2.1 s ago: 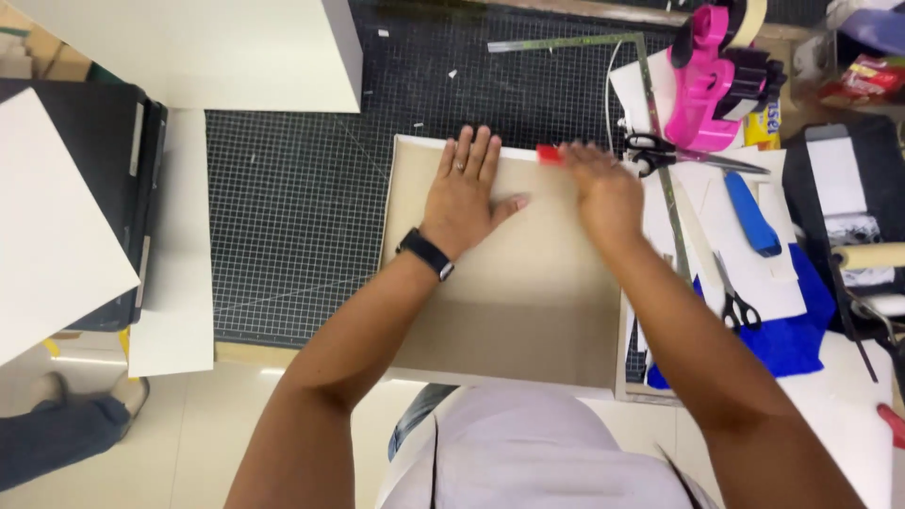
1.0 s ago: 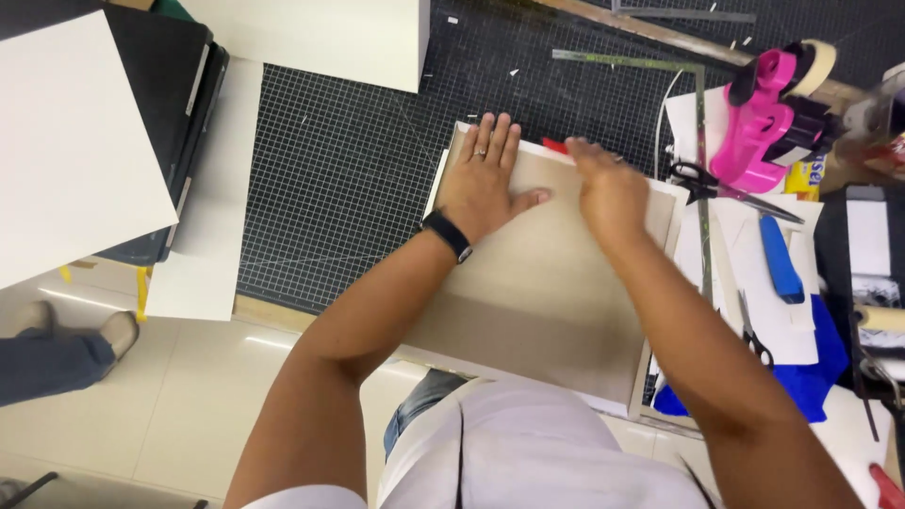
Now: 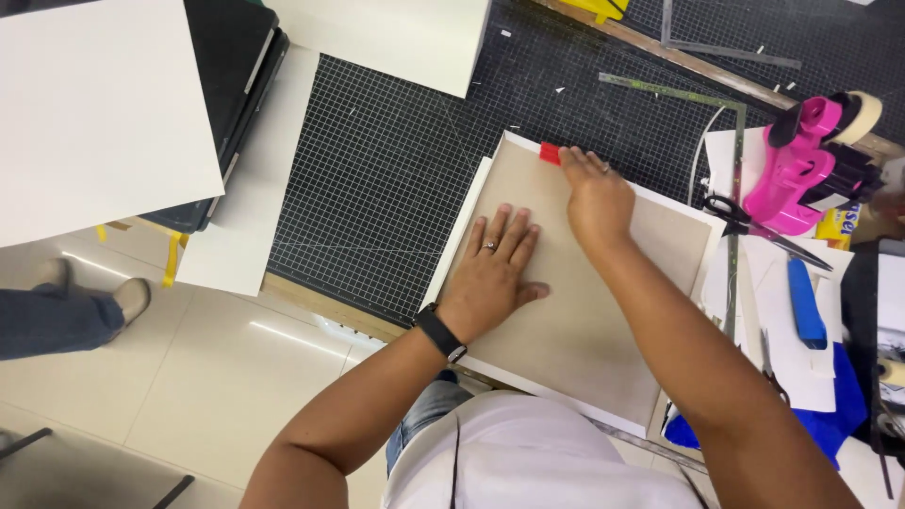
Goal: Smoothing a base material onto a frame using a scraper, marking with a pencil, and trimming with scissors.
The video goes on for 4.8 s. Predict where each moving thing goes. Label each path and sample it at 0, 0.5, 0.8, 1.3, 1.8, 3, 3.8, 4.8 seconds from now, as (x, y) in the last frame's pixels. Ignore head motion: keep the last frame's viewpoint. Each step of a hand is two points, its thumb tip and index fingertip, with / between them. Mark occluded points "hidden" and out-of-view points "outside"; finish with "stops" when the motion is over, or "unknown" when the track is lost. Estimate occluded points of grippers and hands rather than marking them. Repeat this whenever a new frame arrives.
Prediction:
beige square board with white folded edges: (575, 286) (575, 286) (575, 286) (577, 284) (530, 252) (502, 235) stops
red plastic scraper: (554, 154) (531, 147) (526, 139) (546, 152) (666, 236) (616, 128) (619, 303) (624, 340)
left hand: (549, 294)/(536, 229) (548, 292)/(536, 227) (548, 295)/(536, 229) (550, 311)/(540, 246) (383, 215)/(436, 184) (568, 189)/(563, 151) stops
right hand: (579, 175)/(559, 152) (563, 160)/(544, 142) (554, 155)/(535, 135) (576, 161)/(549, 147) (679, 242)/(661, 230) (630, 130)/(619, 114) (640, 309)/(622, 291) (647, 342)/(629, 328)

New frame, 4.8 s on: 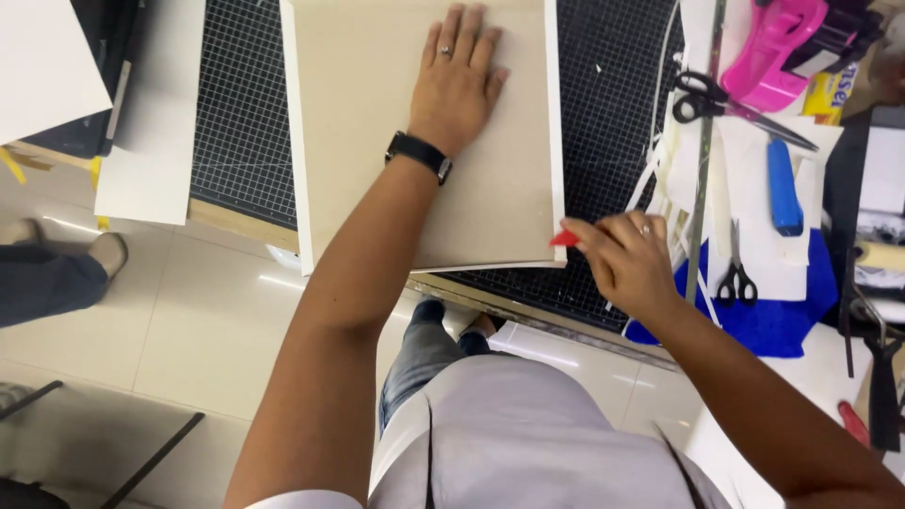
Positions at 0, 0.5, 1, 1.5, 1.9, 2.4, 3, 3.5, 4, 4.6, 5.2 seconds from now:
beige square board with white folded edges: (427, 124) (427, 124) (427, 124) (427, 124) (427, 138) (477, 135) (485, 134) stops
red plastic scraper: (566, 239) (570, 245) (564, 178) outside (490, 19) (677, 181) (623, 63) (642, 28) (594, 292) (619, 259) (619, 259)
long thin brown brush: (847, 325) (847, 325) (847, 325) (847, 325) (847, 325) (847, 325) (847, 325) (847, 325) (847, 325) (847, 325) outside
left hand: (505, 68)/(496, 26) (504, 69)/(495, 26) (505, 71)/(493, 27) (492, 174)/(490, 118) (384, 284)/(306, 255) (469, 133)/(432, 48) (593, 72)/(589, 17) (593, 79)/(598, 30) (596, 95)/(605, 46) (620, 206)/(628, 140) (621, 208)/(632, 148)
right hand: (590, 239)/(570, 225) (594, 245)/(575, 232) (587, 177)/(567, 164) outside (474, 17)/(487, 17) (677, 165)/(683, 155) (626, 82)/(638, 46) (645, 48)/(651, 17) (620, 298)/(600, 275) (802, 301)/(823, 293) outside

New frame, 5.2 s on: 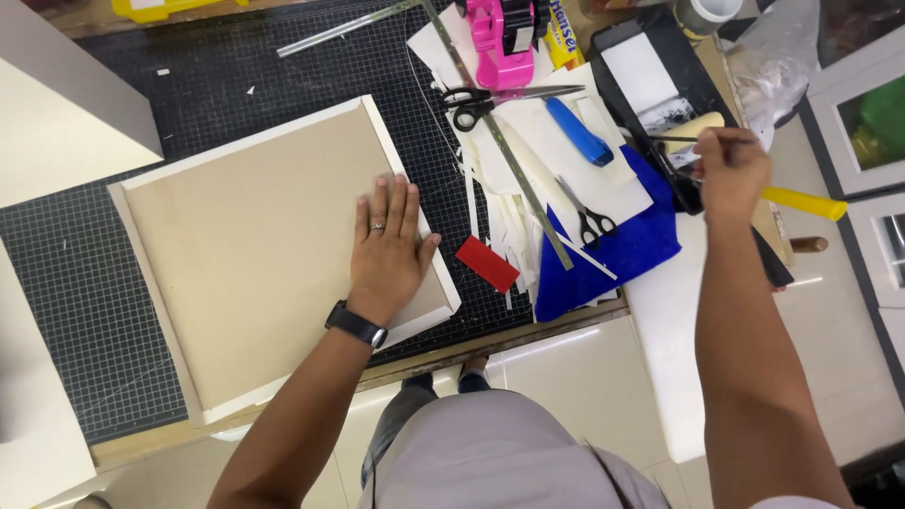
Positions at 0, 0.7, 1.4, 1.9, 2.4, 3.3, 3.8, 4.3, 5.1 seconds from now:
beige square board with white folded edges: (284, 254) (284, 254) (284, 254) (284, 254) (284, 254) (284, 254) (284, 254) (296, 247) (302, 241)
long thin brown brush: (700, 139) (696, 97) (432, 104) (474, 183) (709, 129) (536, 189) (542, 243) (524, 239) (497, 231)
left hand: (437, 236)/(413, 187) (436, 235)/(410, 186) (431, 233)/(413, 189) (459, 302)/(440, 253) (451, 298)/(455, 253) (457, 293)/(461, 254) (433, 307)/(454, 276) (376, 221)/(416, 151) (387, 220)/(448, 151)
right hand: (705, 135)/(703, 135) (703, 83)/(694, 91) (409, 97)/(403, 104) (473, 169)/(463, 183) (716, 122)/(706, 119) (527, 175)/(513, 185) (533, 229)/(521, 240) (512, 229)/(503, 228) (486, 224)/(478, 225)

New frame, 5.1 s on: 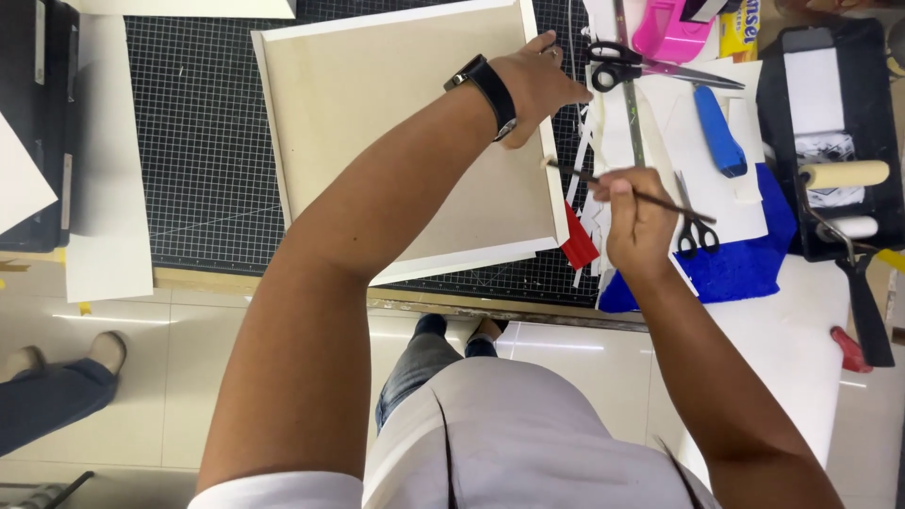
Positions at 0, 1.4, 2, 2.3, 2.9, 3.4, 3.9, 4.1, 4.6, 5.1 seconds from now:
long thin brown brush: (629, 191) (658, 244) (694, 207) (680, 189) (661, 126) (619, 73) (645, 121) (637, 55) (639, 59) outside
left hand: (499, 147)/(588, 98) (519, 193)/(594, 155) (520, 196)/(595, 169) (518, 181)/(595, 144) (508, 130)/(586, 84) (502, 102)/(583, 52) (506, 91)/(582, 36) (502, 87)/(578, 42) (507, 42)/outside (508, 26)/outside
right hand: (620, 180)/(606, 180) (644, 231)/(625, 238) (695, 195)/(681, 204) (672, 174)/(653, 191) (646, 118)/(630, 141) (616, 63)/(597, 84) (629, 110)/(615, 141) (624, 48)/(613, 70) (618, 44)/(608, 56) outside

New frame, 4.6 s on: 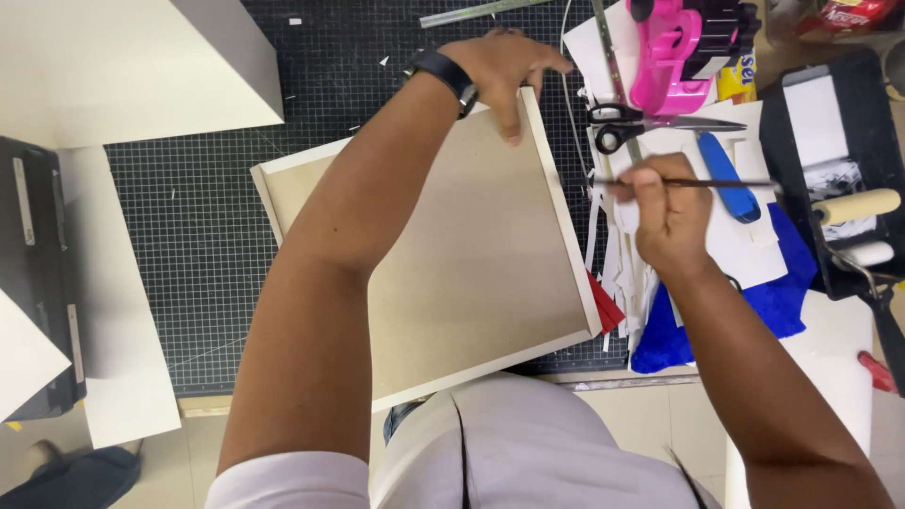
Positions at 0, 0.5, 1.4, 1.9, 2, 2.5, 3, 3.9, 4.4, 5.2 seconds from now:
long thin brown brush: (665, 182) (654, 84) (642, 123) (617, 94) (614, 99) (604, 25) (627, 20) (623, 96) (647, 129) (635, 156)
left hand: (515, 146)/(567, 66) (515, 133)/(551, 60) (513, 130)/(546, 60) (512, 128)/(542, 55) (510, 126)/(540, 53) (512, 123)/(532, 40) (510, 124)/(529, 40) (514, 126)/(542, 45) (511, 126)/(542, 47) (506, 131)/(547, 49)
right hand: (642, 170)/(630, 174) (640, 74)/(625, 91) (624, 114)/(609, 129) (601, 77)/(586, 88) (603, 82)/(590, 98) outside/(596, 23) (632, 4)/(620, 14) (608, 82)/(595, 101) (628, 120)/(611, 139) (614, 143)/(599, 152)

